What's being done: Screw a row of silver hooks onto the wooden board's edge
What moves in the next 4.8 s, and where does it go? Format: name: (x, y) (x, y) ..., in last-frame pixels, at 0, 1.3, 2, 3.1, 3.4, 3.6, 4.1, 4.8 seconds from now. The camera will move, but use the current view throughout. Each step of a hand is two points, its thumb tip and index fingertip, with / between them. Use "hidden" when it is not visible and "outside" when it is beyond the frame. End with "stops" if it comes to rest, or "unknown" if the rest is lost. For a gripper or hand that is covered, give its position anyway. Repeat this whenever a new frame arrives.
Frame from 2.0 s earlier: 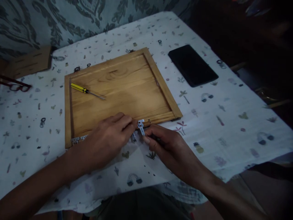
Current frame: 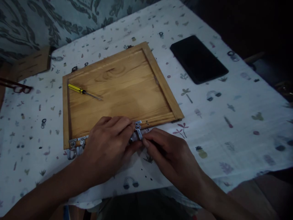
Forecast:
silver hook rail: (106, 134) (104, 135) (104, 135) (104, 135) (105, 135) (106, 134) (105, 134) (98, 139)
right hand: (145, 139)/(142, 148) (145, 139)/(136, 128) (144, 140)/(137, 138) (145, 139)/(135, 130) (145, 140)/(135, 133) (146, 140)/(135, 136) (145, 140)/(140, 148) (136, 127)/(128, 122)

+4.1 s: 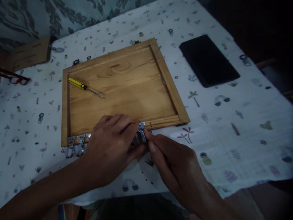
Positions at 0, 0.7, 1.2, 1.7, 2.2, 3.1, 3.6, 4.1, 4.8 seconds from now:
yellow-handled screwdriver: (84, 87) (84, 87) (77, 87) (121, 60) (237, 111) (209, 125) (212, 130) hidden hidden
left hand: (143, 141)/(140, 130) (145, 145)/(137, 132) (146, 149)/(136, 131) (143, 146)/(134, 134) (146, 145)/(134, 133) (146, 144)/(134, 134) (144, 143)/(133, 132) (128, 137)/(121, 121) (39, 86)/(38, 83)
right hand: (150, 144)/(144, 151) (143, 130)/(133, 124) (67, 91)/(72, 84) (111, 56)/(104, 35) unknown

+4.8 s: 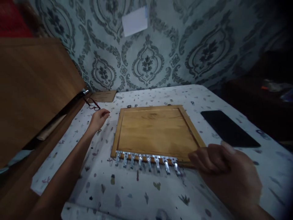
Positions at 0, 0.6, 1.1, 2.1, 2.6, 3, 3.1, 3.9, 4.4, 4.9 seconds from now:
left hand: (112, 114)/(110, 112) (115, 107)/(113, 104) stops
right hand: (228, 139)/(229, 176) (220, 142)/(228, 173) (223, 141)/(230, 173) (233, 143)/(234, 175) (238, 142)/(237, 175) (231, 143)/(236, 175) (231, 143)/(235, 175) (225, 136)/(239, 173) (242, 134)/(245, 177) (244, 135)/(251, 179)

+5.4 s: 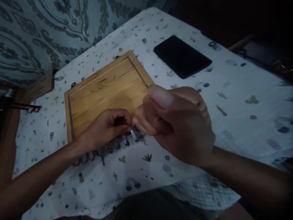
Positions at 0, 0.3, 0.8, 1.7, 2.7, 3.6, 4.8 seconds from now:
left hand: (135, 126)/(132, 130) (134, 127)/(131, 132) (134, 126)/(134, 130) (130, 132)/(132, 131) (133, 128)/(131, 132) (123, 121)/(123, 125) (57, 91)/(53, 89)

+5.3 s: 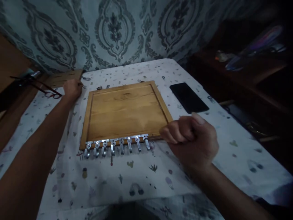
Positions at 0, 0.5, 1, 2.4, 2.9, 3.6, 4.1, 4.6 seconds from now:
left hand: (86, 85)/(83, 82) (85, 86)/(82, 83) (111, 94)/(108, 94) (148, 135)/(146, 138) unknown
right hand: (196, 108)/(195, 138) (198, 108)/(196, 138) (201, 109)/(198, 138) (195, 115)/(200, 144) (199, 115)/(199, 144) (207, 114)/(200, 146) (197, 117)/(199, 144) (198, 118)/(199, 144)

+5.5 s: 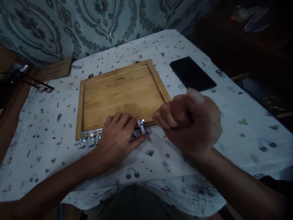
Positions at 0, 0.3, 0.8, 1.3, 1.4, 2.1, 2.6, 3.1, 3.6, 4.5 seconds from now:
yellow-handled screwdriver: hidden hidden hidden hidden (171, 117) (149, 115) (131, 119) (134, 117) (133, 115) (136, 120)

